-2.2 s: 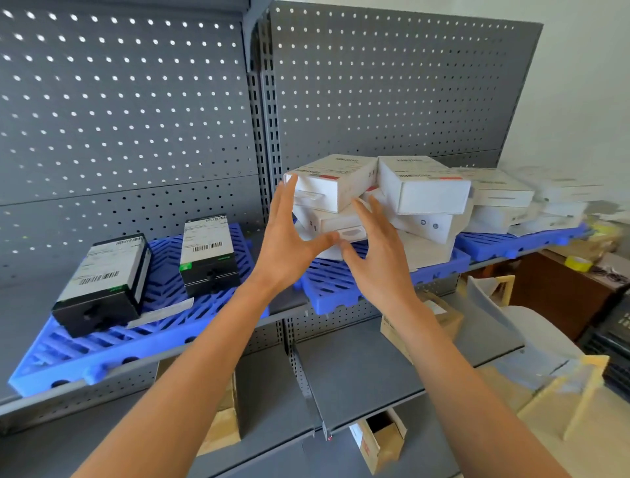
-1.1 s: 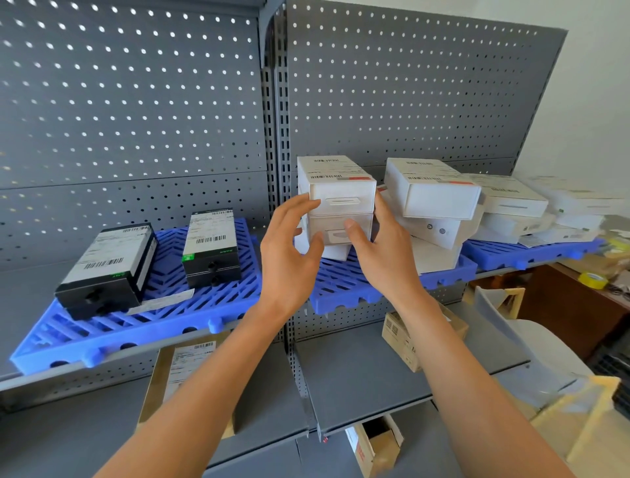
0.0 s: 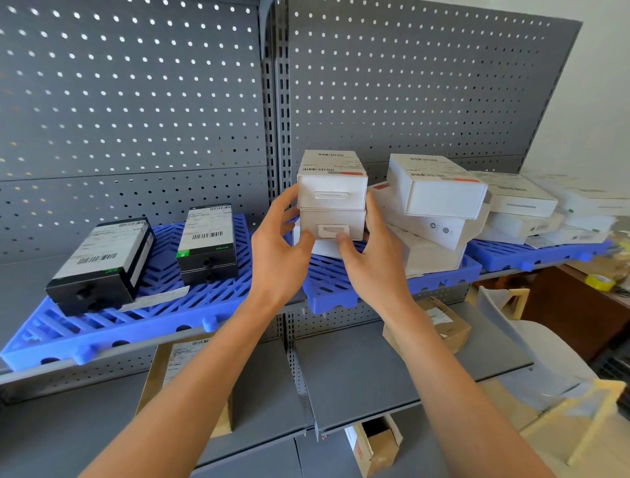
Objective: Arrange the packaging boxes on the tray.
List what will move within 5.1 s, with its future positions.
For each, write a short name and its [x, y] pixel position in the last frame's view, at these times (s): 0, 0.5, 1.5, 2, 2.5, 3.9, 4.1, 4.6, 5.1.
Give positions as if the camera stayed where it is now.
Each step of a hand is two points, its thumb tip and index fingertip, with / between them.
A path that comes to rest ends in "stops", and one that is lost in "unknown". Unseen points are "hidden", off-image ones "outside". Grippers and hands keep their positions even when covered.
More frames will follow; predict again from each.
left hand: [307, 231]/[304, 188] [295, 234]/[296, 179] [307, 235]/[297, 188] [311, 251]/[304, 200] [304, 258]/[302, 200] [322, 262]/[309, 206] [325, 266]/[321, 210] [324, 268]/[318, 218] [331, 295]/[328, 256]
right hand: [344, 233]/[364, 186] [339, 245]/[357, 186] [341, 251]/[354, 186] [356, 265]/[365, 194] [351, 263]/[370, 194] [355, 255]/[355, 198] [362, 258]/[361, 199] [358, 265]/[362, 215] [377, 301]/[374, 265]

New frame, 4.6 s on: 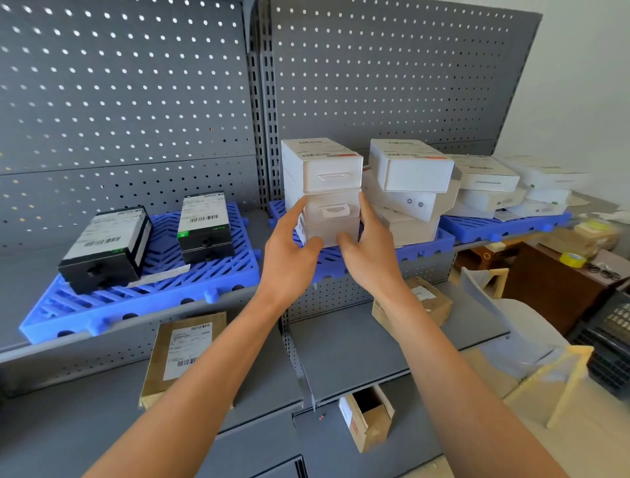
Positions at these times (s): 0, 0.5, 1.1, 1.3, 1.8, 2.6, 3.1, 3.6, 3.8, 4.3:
left hand: [313, 241]/[306, 197] [320, 260]/[316, 228] [392, 237]/[373, 194] [409, 223]/[401, 181] [413, 212]/[397, 171] [409, 201]/[395, 180] [393, 205]/[389, 170] [400, 216]/[389, 176] [393, 225]/[381, 179] [392, 219]/[385, 175]
right hand: [344, 237]/[345, 192] [361, 265]/[357, 235] [438, 240]/[452, 203] [456, 215]/[467, 184] [446, 188]/[449, 167] [456, 186]/[445, 174] [453, 183]/[441, 170] [430, 211]/[432, 181] [422, 219]/[431, 183] [422, 212]/[425, 181]

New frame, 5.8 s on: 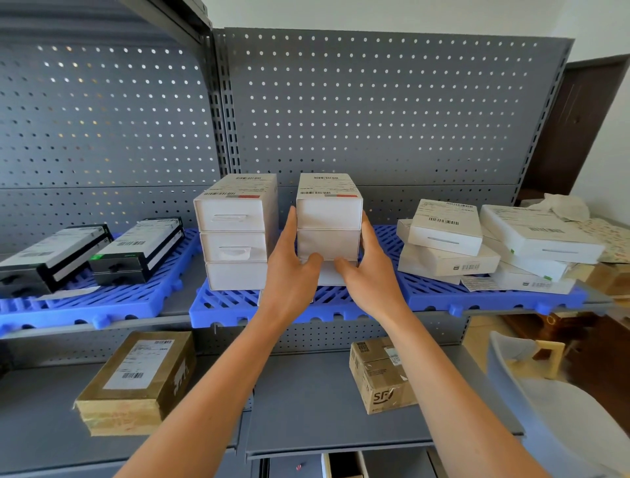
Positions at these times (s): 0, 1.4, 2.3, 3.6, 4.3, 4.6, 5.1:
stack of small white boxes: [446, 239] [446, 239] [446, 239] [448, 242] [445, 241] [439, 240] [429, 238]
left hand: [313, 257]/[296, 205] [331, 299]/[329, 262] [450, 269]/[423, 219] [431, 260]/[433, 236] [433, 267]/[421, 232] [419, 258]/[420, 227] [405, 255]/[400, 217]
right hand: [341, 261]/[359, 208] [390, 311]/[402, 273] [483, 288]/[504, 247] [487, 278]/[500, 238] [492, 279]/[507, 239] [481, 276]/[485, 240] [477, 272]/[470, 241]

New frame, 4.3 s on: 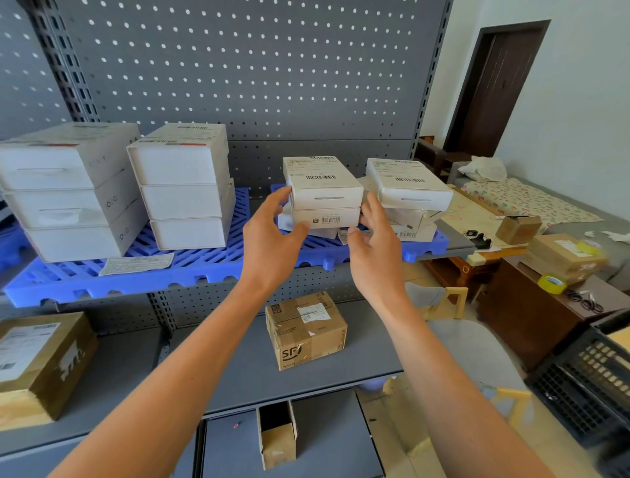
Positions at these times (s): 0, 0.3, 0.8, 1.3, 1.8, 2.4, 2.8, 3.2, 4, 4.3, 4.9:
stack of small white boxes: [322, 195] [319, 194] [312, 193] [310, 193] [311, 195] [309, 195] [311, 193] [308, 188] [317, 195] stops
left hand: [302, 222]/[290, 186] [292, 213]/[292, 180] [282, 211]/[276, 171] [283, 215]/[279, 176] [279, 220]/[279, 178] [286, 230]/[284, 183] [287, 230]/[284, 180] [285, 217]/[286, 171] [293, 236]/[289, 187] [293, 235]/[290, 187] [296, 244]/[289, 210]
right hand: [356, 230]/[370, 189] [348, 228]/[353, 192] [347, 225]/[343, 193] [339, 229]/[326, 195] [341, 231]/[326, 204] [339, 226]/[330, 195] [344, 224]/[324, 193] [346, 212]/[318, 182] [346, 237]/[337, 196] [342, 237]/[338, 195] [356, 258]/[360, 216]

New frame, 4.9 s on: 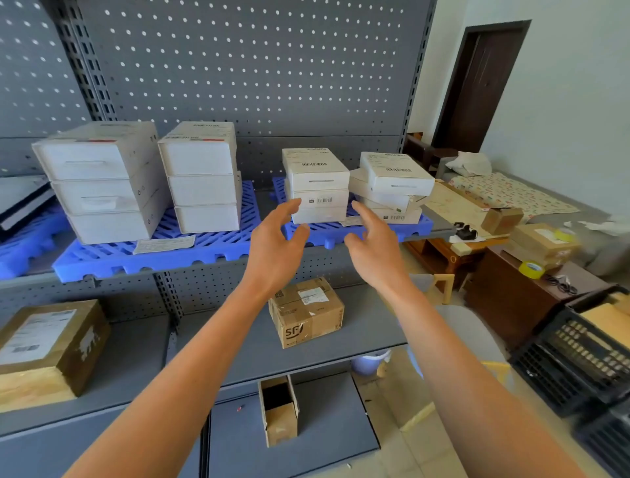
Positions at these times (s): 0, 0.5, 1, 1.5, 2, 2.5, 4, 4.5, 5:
left hand: [303, 224]/[296, 196] [349, 236]/[343, 213] [405, 205]/[384, 166] [422, 199]/[382, 160] [393, 201]/[374, 158] [381, 201]/[372, 156] [372, 206]/[366, 169] [380, 211]/[367, 171] [386, 209]/[376, 165]
right hand: [354, 235]/[356, 200] [394, 247]/[398, 215] [435, 210]/[445, 183] [427, 191]/[428, 172] [432, 186]/[419, 178] [433, 187]/[418, 180] [417, 214]/[412, 190] [411, 219]/[415, 183] [414, 210]/[410, 180]

